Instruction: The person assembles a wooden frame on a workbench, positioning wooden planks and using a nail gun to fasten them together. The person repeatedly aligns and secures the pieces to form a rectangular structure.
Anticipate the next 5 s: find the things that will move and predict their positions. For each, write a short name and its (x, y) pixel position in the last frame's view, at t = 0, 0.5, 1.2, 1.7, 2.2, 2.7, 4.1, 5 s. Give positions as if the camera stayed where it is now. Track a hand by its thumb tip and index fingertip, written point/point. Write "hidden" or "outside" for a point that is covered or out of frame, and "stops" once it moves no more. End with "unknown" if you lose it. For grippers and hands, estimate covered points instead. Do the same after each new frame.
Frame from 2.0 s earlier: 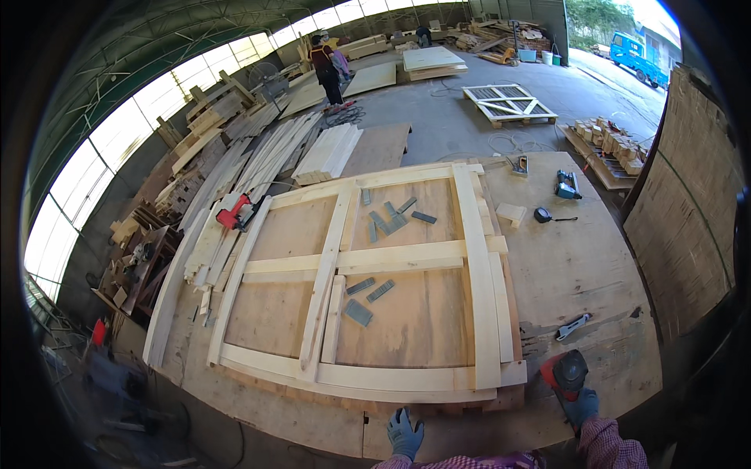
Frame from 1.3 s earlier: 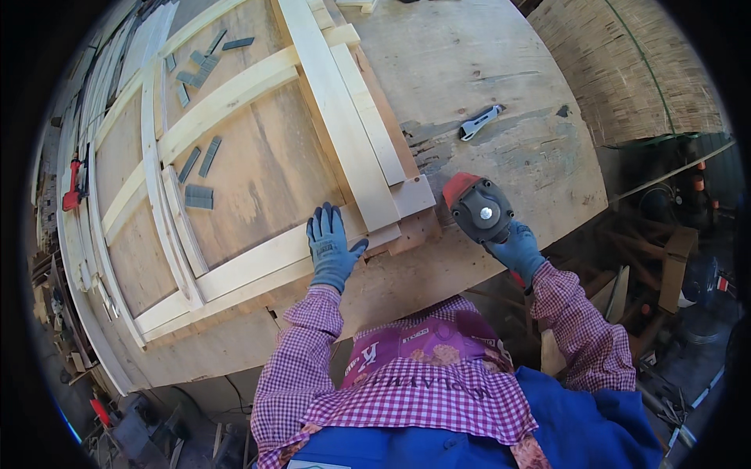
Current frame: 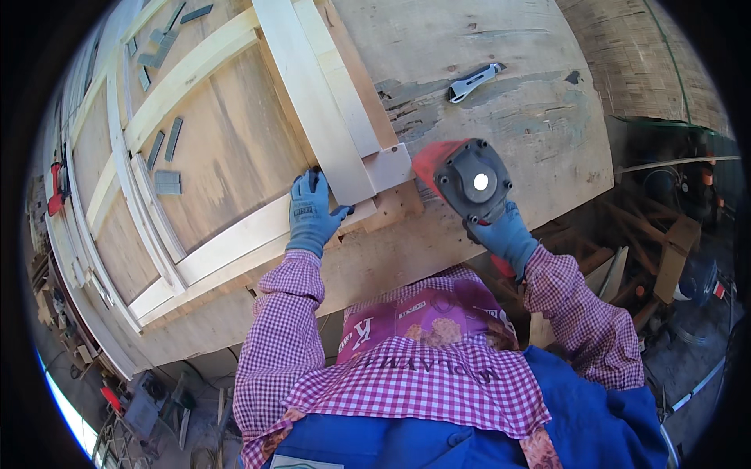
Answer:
red and black pneumatic nail gun: (465, 185) (457, 176) (478, 192) (475, 177) (465, 170) (447, 176) (452, 169) (450, 170)
left hand: (347, 208)/(321, 171) (344, 202)/(317, 166) (348, 203)/(318, 169) (351, 203)/(323, 170) (352, 204)/(323, 167) (357, 202)/(331, 171) stops
right hand: (464, 222)/(468, 208) (459, 221)/(464, 205) (468, 241)/(466, 215) (462, 216)/(465, 208) (467, 215)/(469, 210) (455, 213)/(457, 212) stops

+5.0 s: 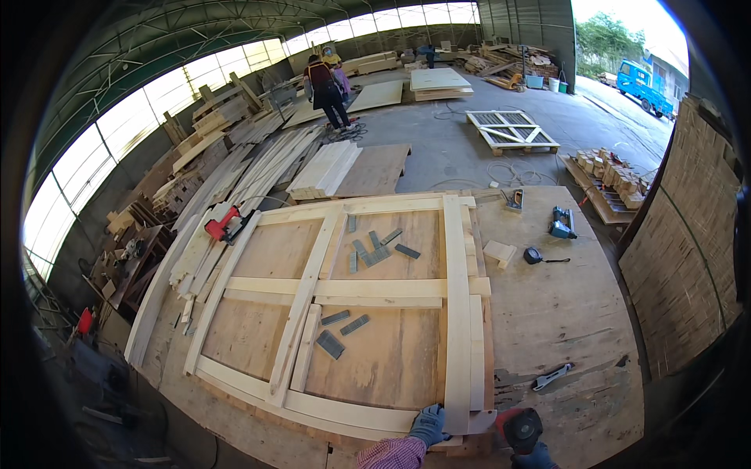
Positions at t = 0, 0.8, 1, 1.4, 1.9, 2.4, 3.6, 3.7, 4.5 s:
right hand: (514, 455)/(516, 455) (513, 453)/(517, 455) (513, 454)/(516, 454) (513, 455)/(516, 455) (513, 457)/(515, 456) (512, 458)/(513, 457) (515, 457)/(519, 450) (515, 457)/(519, 451) (499, 460)/(500, 464)

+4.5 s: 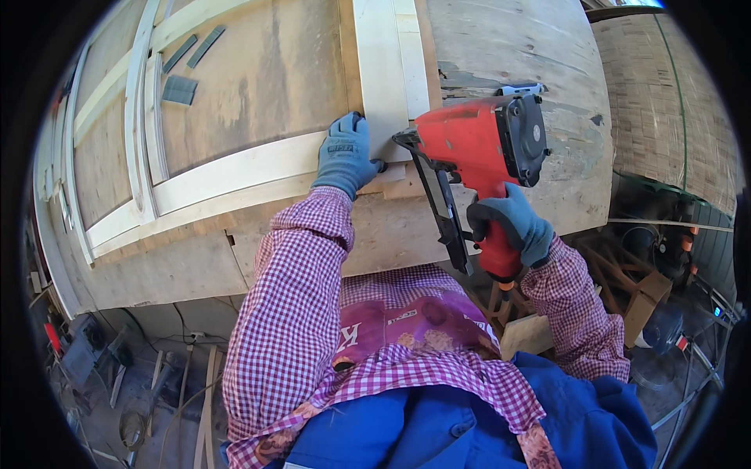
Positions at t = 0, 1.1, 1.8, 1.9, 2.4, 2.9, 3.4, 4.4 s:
red and black pneumatic nail gun: (479, 162) (465, 165) (462, 192) (465, 188) (449, 197) (210, 171) (208, 180) (197, 178)
left hand: (378, 163)/(361, 123) (387, 164)/(368, 122) (289, 267)/(256, 244) (273, 311)/(238, 301) (232, 323)/(205, 319) (153, 237)/(136, 214) (171, 221)/(154, 187) (170, 217)/(154, 188)
right hand: (474, 212)/(475, 218) (454, 217)/(460, 226) (451, 229)/(457, 244) (452, 230)/(458, 244) (433, 234)/(438, 247) (210, 211)/(224, 212) (202, 222)/(212, 218) (191, 217)/(201, 215)

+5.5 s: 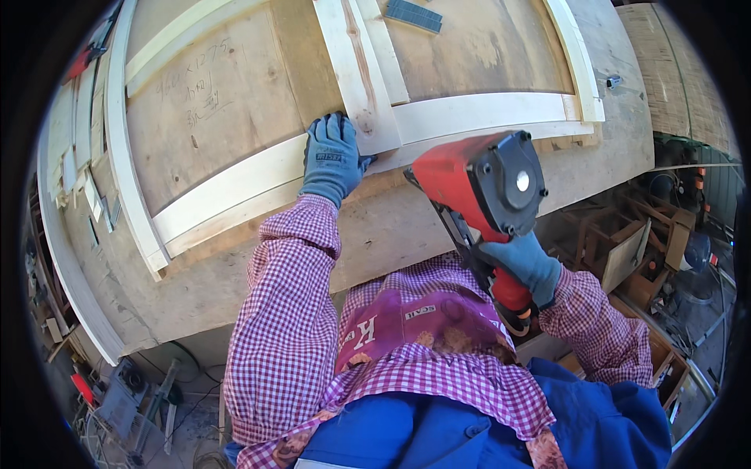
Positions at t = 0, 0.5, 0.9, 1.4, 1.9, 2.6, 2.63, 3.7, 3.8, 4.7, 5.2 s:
red and black pneumatic nail gun: (479, 195) (470, 192) (475, 202) (487, 183) (458, 170) (475, 164) (474, 165) (486, 154) (488, 150) (156, 189) (161, 212)
left hand: (365, 156)/(342, 117) (366, 156)/(343, 117) (364, 156)/(340, 116) (355, 156)/(333, 115) (357, 160)/(335, 117) (356, 145)/(337, 121) (356, 145)/(337, 121) (338, 225)/(300, 209) (328, 260)/(294, 248) (218, 328)/(201, 322) (169, 259)/(141, 264)
right hand: (476, 247)/(472, 209) (469, 241)/(469, 206) (468, 245)/(467, 216) (476, 231)/(476, 204) (453, 206)/(451, 196) (466, 203)/(463, 186) (467, 201)/(464, 185) (476, 188)/(477, 201) (478, 185)/(480, 196) (171, 220)/(180, 217) (174, 248)/(180, 247)

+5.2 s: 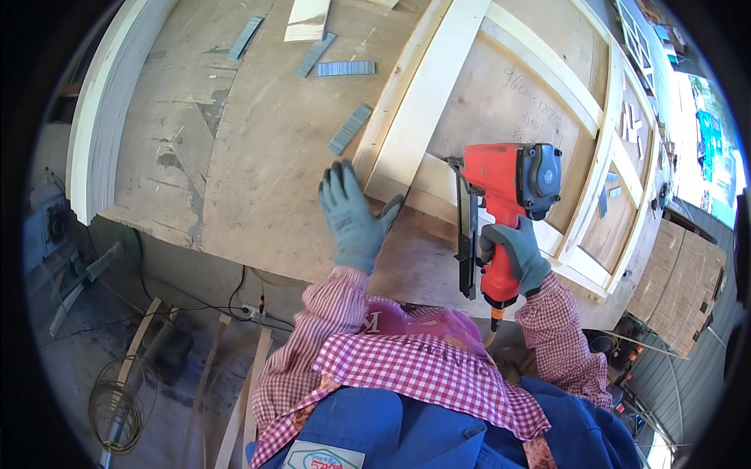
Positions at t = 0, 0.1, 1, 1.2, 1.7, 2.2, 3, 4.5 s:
red and black pneumatic nail gun: (505, 195) (504, 193) (496, 184) (501, 180) (502, 181) (490, 188) (479, 191) (556, 332)
left hand: (395, 199)/(346, 164) (414, 181)/(361, 141) (411, 178)/(357, 129) (413, 179)/(358, 130) (410, 174)/(356, 132) (398, 169)/(352, 132) (337, 158)/(328, 140) (540, 245)/(545, 221)
right hand: (488, 229)/(489, 232) (487, 229)/(486, 227) (480, 226)/(479, 207) (489, 222)/(485, 210) (489, 225)/(487, 227) (477, 237)/(475, 242) (460, 243)/(459, 234) (547, 351)/(552, 333)

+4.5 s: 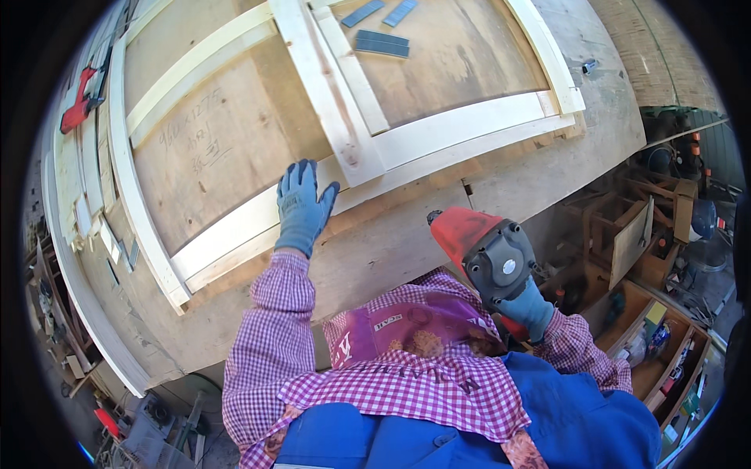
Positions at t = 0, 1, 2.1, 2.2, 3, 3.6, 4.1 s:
red and black pneumatic nail gun: (483, 256) (466, 231) (469, 213) (473, 210) (451, 189) (464, 114) (458, 120)
left hand: (334, 189)/(312, 163) (356, 170)/(334, 162) (359, 161)/(335, 153) (359, 160)/(335, 153) (368, 188)/(333, 145) stops
right hand: (477, 297)/(481, 260) (465, 286)/(457, 245) (457, 261)/(457, 234) (461, 262)/(459, 238) (447, 233)/(442, 213) (462, 148)/(467, 160) (457, 161)/(457, 165)

